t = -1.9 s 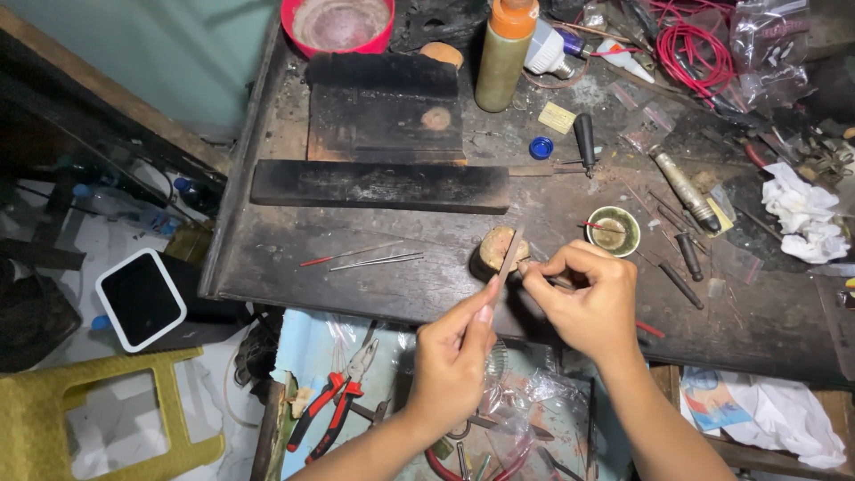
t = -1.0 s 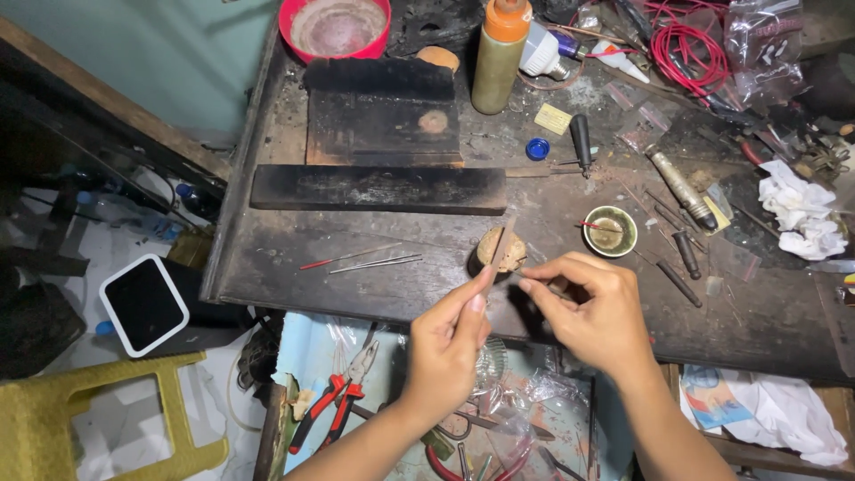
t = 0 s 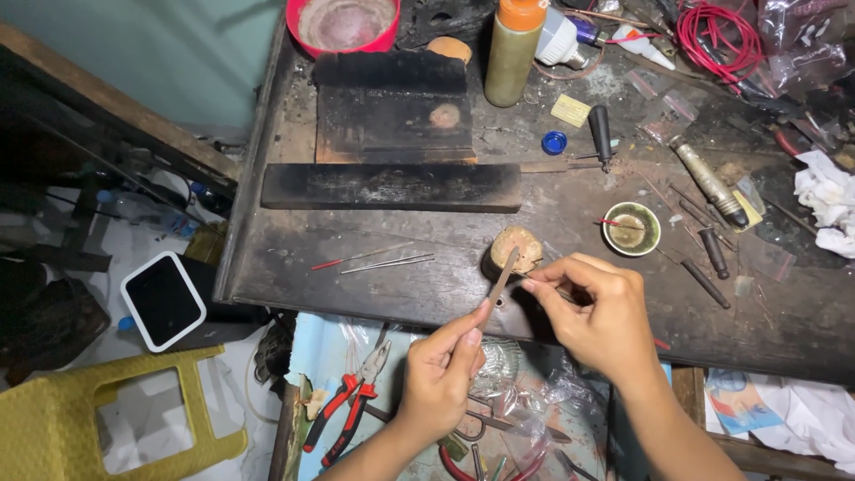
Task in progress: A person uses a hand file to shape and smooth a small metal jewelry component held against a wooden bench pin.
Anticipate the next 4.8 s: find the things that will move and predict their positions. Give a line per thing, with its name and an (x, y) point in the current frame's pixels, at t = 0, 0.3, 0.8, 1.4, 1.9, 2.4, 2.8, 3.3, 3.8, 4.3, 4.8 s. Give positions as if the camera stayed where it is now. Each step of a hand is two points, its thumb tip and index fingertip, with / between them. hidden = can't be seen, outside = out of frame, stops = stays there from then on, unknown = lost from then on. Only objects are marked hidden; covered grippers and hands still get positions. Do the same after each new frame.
flat metal hand file: (497, 289) (504, 274) (497, 289) (497, 271) (496, 289) (505, 268) (512, 265) (506, 249) (531, 278) stops
thin metal rod with red handle: (588, 305) (590, 302) (589, 304) (588, 304) (574, 299) (558, 325) (543, 348) (524, 380) (528, 430) stops
small metal jewelry piece: (518, 273) (518, 272) (518, 274) (518, 275) (518, 275) (518, 273) (517, 273) (513, 314) (533, 361) stops
left hand: (477, 337)/(488, 302) (487, 316)/(498, 284) (478, 338)/(489, 304) (480, 315)/(489, 279) (477, 336)/(486, 304) (487, 320)/(497, 286) (494, 312)/(506, 279) (505, 319)/(515, 304) (527, 353)/(535, 349) (529, 361)/(536, 357) (527, 359)/(534, 355)
right hand: (527, 281)/(532, 288) (527, 280)/(535, 287) (528, 280)/(532, 283) (527, 280)/(531, 282) (527, 281)/(528, 285) (533, 278)/(527, 286) (534, 278)/(525, 291) (523, 333)/(506, 336) (528, 378)/(526, 365) (538, 379)/(528, 378) (543, 373)/(539, 388)

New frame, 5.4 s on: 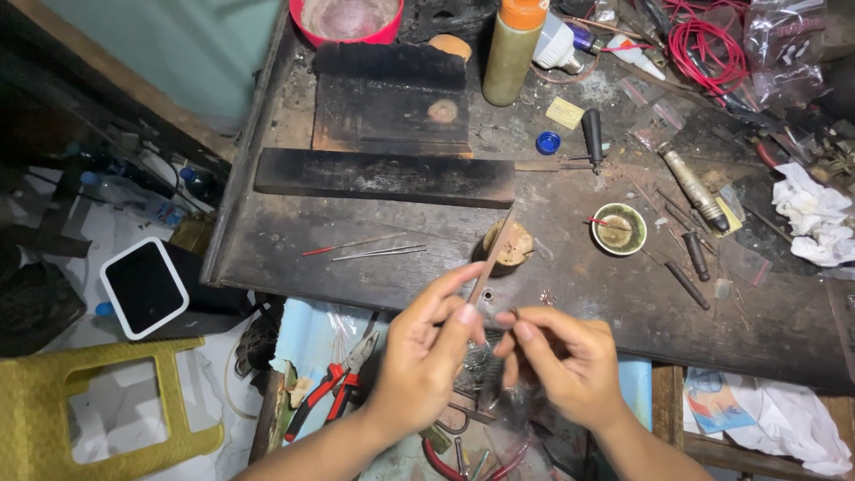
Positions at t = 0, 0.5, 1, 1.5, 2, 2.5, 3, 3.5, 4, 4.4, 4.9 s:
flat metal hand file: (490, 262) (482, 295) (484, 290) (488, 284) (494, 269) (493, 275) (500, 242) (510, 243) (514, 252) (490, 253) (499, 292)
thin metal rod with red handle: (510, 381) (545, 341) (575, 307) (577, 306) (578, 310) (578, 305) (544, 343) (507, 386) (503, 399) (542, 353) (587, 299)
small metal jewelry piece: (504, 318) (507, 271) (509, 267) (509, 267) (511, 270) (510, 268) (508, 267) (516, 320) (513, 325) (523, 277) (525, 252)
left hand: (473, 315)/(482, 265) (455, 333)/(471, 303) (458, 331)/(472, 300) (462, 321)/(477, 294) (476, 303)/(488, 270) (467, 317)/(481, 287) (480, 278)/(496, 247) (508, 318)/(521, 311) (507, 321)/(521, 320) (475, 302)/(488, 255) (479, 328)/(490, 299)
right hand: (518, 326)/(499, 324) (518, 282)/(514, 280) (521, 276)/(516, 276) (521, 276)/(520, 277) (520, 276)/(519, 276) (520, 274)/(516, 279) (522, 275)/(508, 273) (513, 330)/(513, 333) (508, 343)/(506, 338) (531, 290)/(526, 281) (534, 258)/(533, 258)

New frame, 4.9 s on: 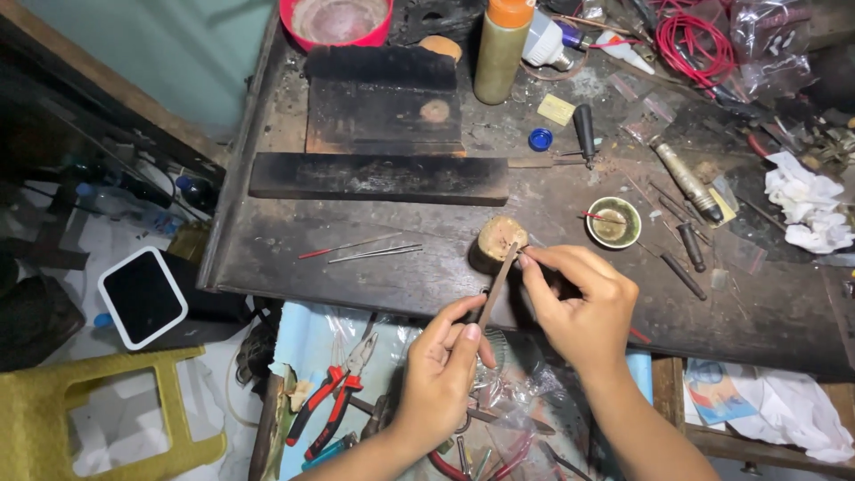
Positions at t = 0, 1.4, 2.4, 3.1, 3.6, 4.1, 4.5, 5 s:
flat metal hand file: (494, 291) (507, 264) (518, 250) (521, 233) (524, 234) (540, 244) (549, 244) (546, 254)
thin metal rod with red handle: (581, 295) (589, 285) (595, 288) (544, 361) (549, 383) (548, 383) (544, 389) (539, 396)
small metal jewelry piece: (518, 251) (520, 252) (523, 253) (542, 310) (542, 313) (537, 326) (542, 334) (539, 325)
left hand: (476, 328)/(486, 299) (491, 298)/(503, 272) (504, 279)/(517, 256) (530, 311)/(541, 298) (533, 310)/(547, 300) (532, 313)/(542, 319) (537, 328)/(552, 332) (531, 308)/(550, 318)
right hand: (528, 256)/(527, 256) (531, 256)/(530, 264) (536, 259)/(533, 265) (539, 318)/(547, 313) (538, 326)/(547, 313) (532, 336)/(546, 325) (534, 344)/(548, 333) (534, 334)/(551, 326)

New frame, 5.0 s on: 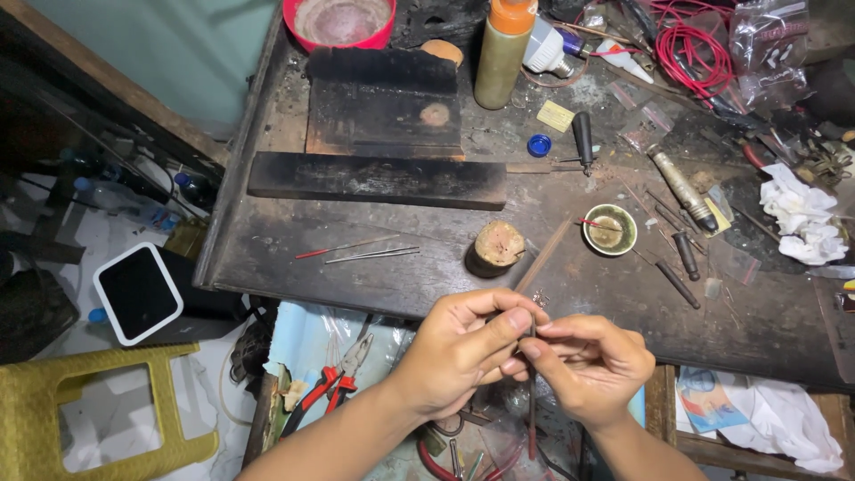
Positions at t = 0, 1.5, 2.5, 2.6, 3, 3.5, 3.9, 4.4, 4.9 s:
flat metal hand file: (541, 259) (542, 258) (445, 226) (435, 243) (484, 338) (469, 313) (465, 309) (448, 302) (431, 296)
thin metal rod with red handle: (532, 401) (540, 409) (582, 406) (600, 382) (620, 359) (639, 338) (632, 339) (596, 346) (555, 354)
small metal jewelry piece: hidden hidden hidden hidden hidden (557, 300) (552, 301) (481, 337) (460, 342)
left hand: (526, 313)/(544, 323) (529, 312)/(542, 317) (450, 282)/(458, 283) (449, 309)/(456, 315) (472, 368)/(476, 366) (459, 362)/(470, 342) (455, 360)/(467, 338) (468, 356)/(466, 340) (451, 345)/(451, 334)
right hand: (528, 338)/(545, 331) (515, 347)/(554, 333) (523, 323)/(536, 319) (588, 280)/(598, 272) (566, 285)/(562, 281) (574, 305)/(559, 304) (570, 305)/(553, 304) (489, 340)/(482, 338) (468, 347)/(462, 341)

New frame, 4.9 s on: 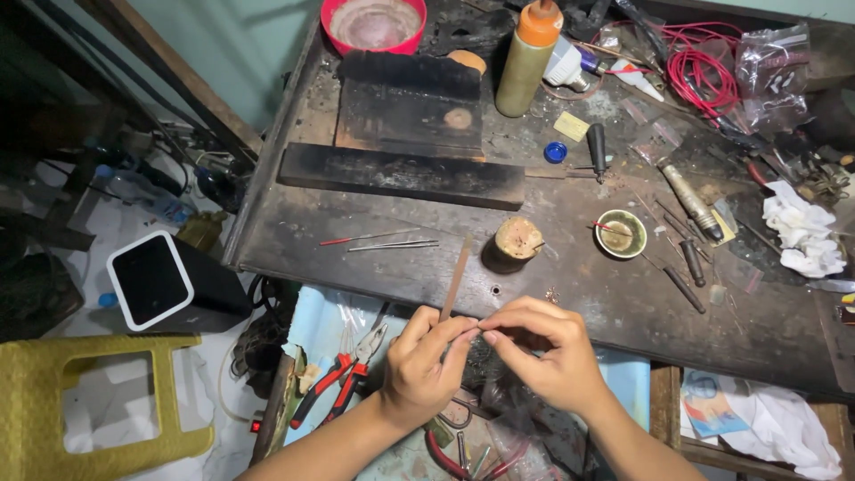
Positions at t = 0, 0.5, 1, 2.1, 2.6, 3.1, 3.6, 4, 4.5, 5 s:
flat metal hand file: (454, 283) (452, 272) (455, 272) (467, 284) (506, 291) (509, 289) (519, 270) (519, 270) (525, 252) (527, 263)
thin metal rod with red handle: (569, 345) (526, 350) (524, 348) (583, 321) (597, 296) (602, 289) stops
small metal jewelry piece: (480, 327) (480, 327) (479, 328) (523, 293) (535, 258) stops
left hand: (471, 331)/(472, 319) (468, 326)/(476, 325) (470, 325)/(480, 323) (462, 322)/(462, 278) (484, 322)/(497, 305) (487, 324)/(498, 296) (499, 305)/(509, 276) (499, 306)/(511, 278) (507, 278)/(523, 255) (509, 293)/(523, 270)
right hand: (487, 333)/(482, 328) (485, 334)/(491, 332) (482, 333)/(488, 333) (528, 292)/(537, 307) (546, 257)/(556, 274) (547, 256)/(561, 277) stops

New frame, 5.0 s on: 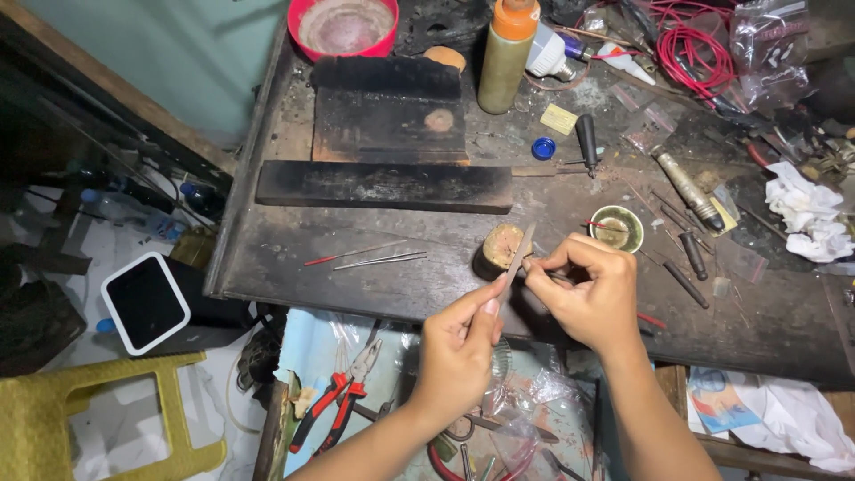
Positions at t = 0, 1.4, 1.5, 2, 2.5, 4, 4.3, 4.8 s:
flat metal hand file: (512, 271) (534, 249) (533, 248) (530, 246) (516, 248) (499, 300) (500, 296) (509, 278)
thin metal rod with red handle: (594, 294) (552, 389) (554, 388) (549, 389) (555, 384) (596, 295) stops
small metal jewelry piece: (525, 262) (541, 316) (541, 315) (541, 310) (535, 303) (522, 261) stops
left hand: (495, 305)/(509, 279) (530, 324)/(538, 321) (530, 323)/(535, 314) (528, 319)/(534, 312) (523, 309)/(532, 308) (481, 343)/(493, 311) (480, 341)/(491, 309) (494, 317)/(503, 285)
right hand: (534, 262)/(552, 279) (542, 333)/(549, 330) (544, 330)/(548, 325) (548, 326)/(553, 309) (538, 316)/(542, 294) (532, 264)/(531, 267) stops

